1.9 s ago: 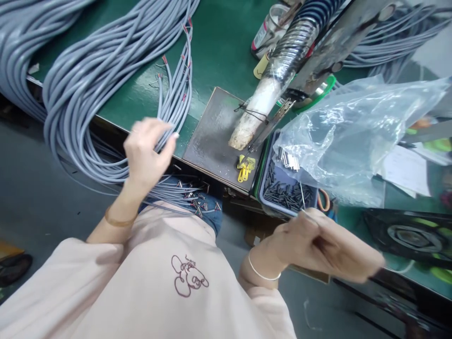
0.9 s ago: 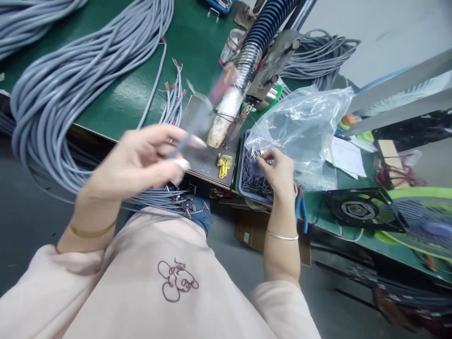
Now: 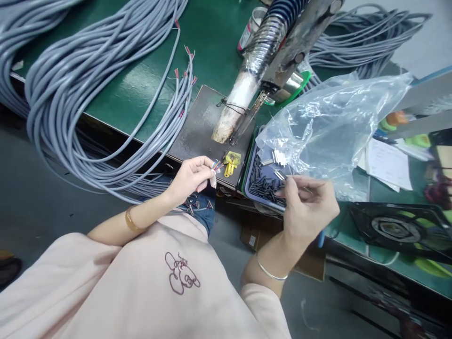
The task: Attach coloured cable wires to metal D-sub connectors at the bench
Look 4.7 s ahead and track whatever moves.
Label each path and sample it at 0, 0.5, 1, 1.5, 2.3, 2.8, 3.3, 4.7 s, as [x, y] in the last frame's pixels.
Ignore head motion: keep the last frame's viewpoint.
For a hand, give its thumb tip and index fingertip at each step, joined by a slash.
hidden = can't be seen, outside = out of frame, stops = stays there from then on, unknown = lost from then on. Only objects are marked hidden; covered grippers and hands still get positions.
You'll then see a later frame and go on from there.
grey cable with coloured wire ends: [210, 170] [211, 177] [212, 178] [210, 175] [208, 176] [208, 179] [208, 182] [210, 183]
metal D-sub connector: [280, 176] [239, 171] [232, 175] [232, 173] [228, 176] [234, 176] [231, 178] [229, 177]
left hand: [218, 175]/[212, 173] [220, 180]/[217, 176] [226, 181]/[215, 179] [224, 179]/[211, 178] [216, 180]/[209, 177] [213, 181]/[211, 179] [217, 187]/[212, 186] [221, 190]/[216, 185]
right hand: [285, 176]/[291, 186] [243, 178]/[242, 184] [239, 180]/[240, 187] [238, 178]/[238, 185] [235, 180]/[237, 187] [242, 181]/[242, 188] [238, 184]/[237, 188] [242, 182]/[240, 188]

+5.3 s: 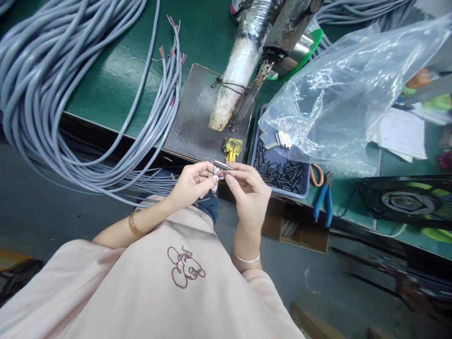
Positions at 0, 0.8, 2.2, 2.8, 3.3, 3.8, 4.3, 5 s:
grey cable with coloured wire ends: [210, 176] [206, 172] [208, 154] [208, 150] [207, 152] [207, 150] [208, 149] [207, 153]
metal D-sub connector: [223, 166] [223, 168] [226, 153] [228, 149] stops
left hand: [226, 182]/[215, 178] [221, 173]/[206, 173] [222, 155]/[208, 156] [225, 150]/[210, 152] [223, 153]/[208, 154] [223, 151]/[209, 152] [222, 151]/[211, 152] [218, 154]/[208, 156]
right hand: [226, 175]/[225, 175] [228, 178]/[225, 179] [229, 166]/[229, 172] [227, 162]/[227, 167] [229, 165]/[230, 172] [227, 162]/[227, 168] [227, 161]/[226, 168] [225, 159]/[224, 165]

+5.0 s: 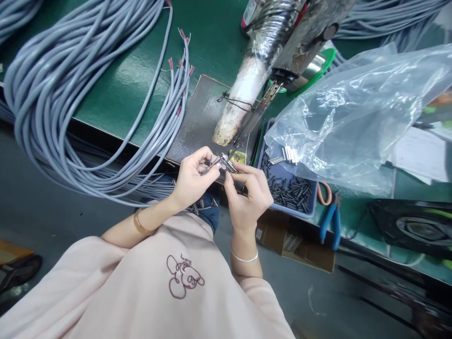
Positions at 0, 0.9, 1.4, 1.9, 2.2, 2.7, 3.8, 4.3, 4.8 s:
grey cable with coloured wire ends: [210, 167] [211, 169] [213, 182] [213, 189] [214, 189] [213, 187] [210, 188] [210, 168] [210, 163]
metal D-sub connector: [228, 164] [229, 167] [221, 178] [222, 179] [223, 180] [222, 182] [223, 182] [228, 166] [228, 161]
left hand: [221, 168]/[211, 170] [222, 172]/[212, 172] [220, 187]/[216, 179] [220, 198]/[221, 181] [221, 198]/[223, 181] [225, 195]/[221, 187] [228, 196]/[211, 188] [224, 171]/[209, 170] [223, 165]/[212, 165]
right hand: [228, 173]/[227, 180] [231, 178]/[230, 184] [253, 188]/[248, 188] [229, 184]/[226, 189] [225, 186]/[225, 192] [225, 186]/[223, 192] [230, 186]/[232, 193] [230, 180]/[229, 187] [231, 174]/[231, 181]

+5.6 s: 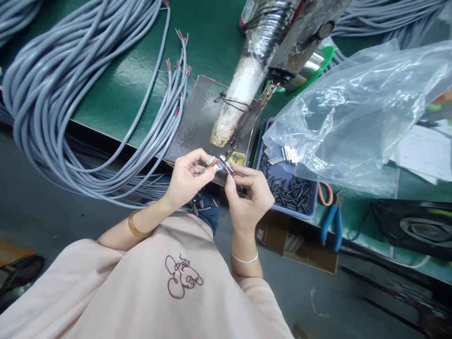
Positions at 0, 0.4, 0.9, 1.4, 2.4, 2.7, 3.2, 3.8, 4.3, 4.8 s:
grey cable with coloured wire ends: [208, 168] [208, 165] [208, 167] [208, 182] [211, 190] [213, 191] [211, 190] [211, 192] [209, 192] [209, 198]
metal D-sub connector: [226, 165] [226, 161] [224, 166] [226, 179] [221, 184] [224, 185] [226, 185] [226, 181] [227, 182] [225, 189]
left hand: [225, 169]/[211, 169] [222, 168]/[211, 168] [220, 172]/[208, 170] [213, 190]/[213, 182] [223, 197]/[214, 189] [223, 198]/[218, 190] [223, 195]/[222, 180] [216, 195]/[221, 183] [215, 194]/[223, 180] [223, 206]/[216, 196]
right hand: [228, 176]/[228, 184] [228, 172]/[227, 180] [225, 177]/[224, 185] [247, 184]/[245, 187] [226, 187]/[224, 192] [234, 183]/[229, 184] [228, 197]/[222, 192] [225, 189]/[225, 195] [217, 197]/[212, 199] [217, 201]/[213, 203]

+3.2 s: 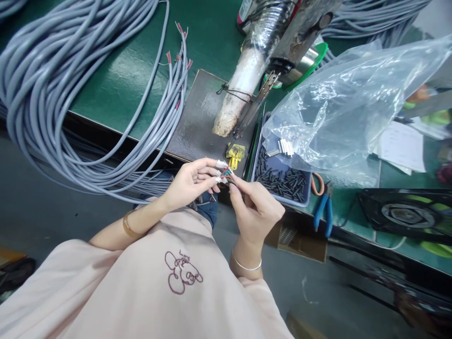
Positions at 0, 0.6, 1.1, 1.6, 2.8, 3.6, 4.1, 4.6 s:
grey cable with coloured wire ends: [215, 179] [214, 181] [212, 182] [213, 186] [213, 171] [213, 154] stops
metal D-sub connector: [229, 173] [228, 170] [230, 171] [229, 177] [225, 165] [226, 149] stops
left hand: [226, 182]/[224, 170] [219, 184]/[223, 172] [218, 183]/[225, 170] [228, 193]/[220, 185] [228, 174]/[212, 172] [224, 157]/[213, 157] stops
right hand: [231, 185]/[225, 180] [228, 178]/[227, 184] [220, 186]/[216, 188] [220, 190]/[217, 190] [232, 174]/[232, 179] [231, 163]/[233, 170] stops

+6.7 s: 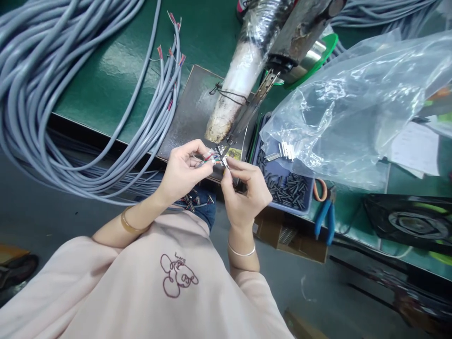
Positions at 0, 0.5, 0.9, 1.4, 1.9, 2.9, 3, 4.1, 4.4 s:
grey cable with coloured wire ends: [206, 162] [204, 162] [204, 163] [203, 164] [205, 188] [196, 192] [196, 192] [204, 162] [204, 163]
metal D-sub connector: [222, 157] [220, 159] [221, 159] [219, 161] [228, 186] [217, 174] [217, 174] [220, 155] [219, 161]
left hand: [218, 166]/[206, 163] [216, 168]/[206, 164] [215, 166]/[208, 165] [215, 169]/[205, 166] [225, 195]/[212, 183] [209, 188]/[205, 180] [209, 189]/[205, 181] [219, 165]/[206, 162] [220, 167]/[208, 164]
right hand: [225, 170]/[224, 175] [223, 172]/[224, 184] [220, 169]/[222, 177] [222, 173]/[223, 182] [223, 191]/[226, 199] [247, 191]/[252, 192] [236, 191]/[239, 196] [223, 170]/[223, 177] [222, 173]/[221, 183]

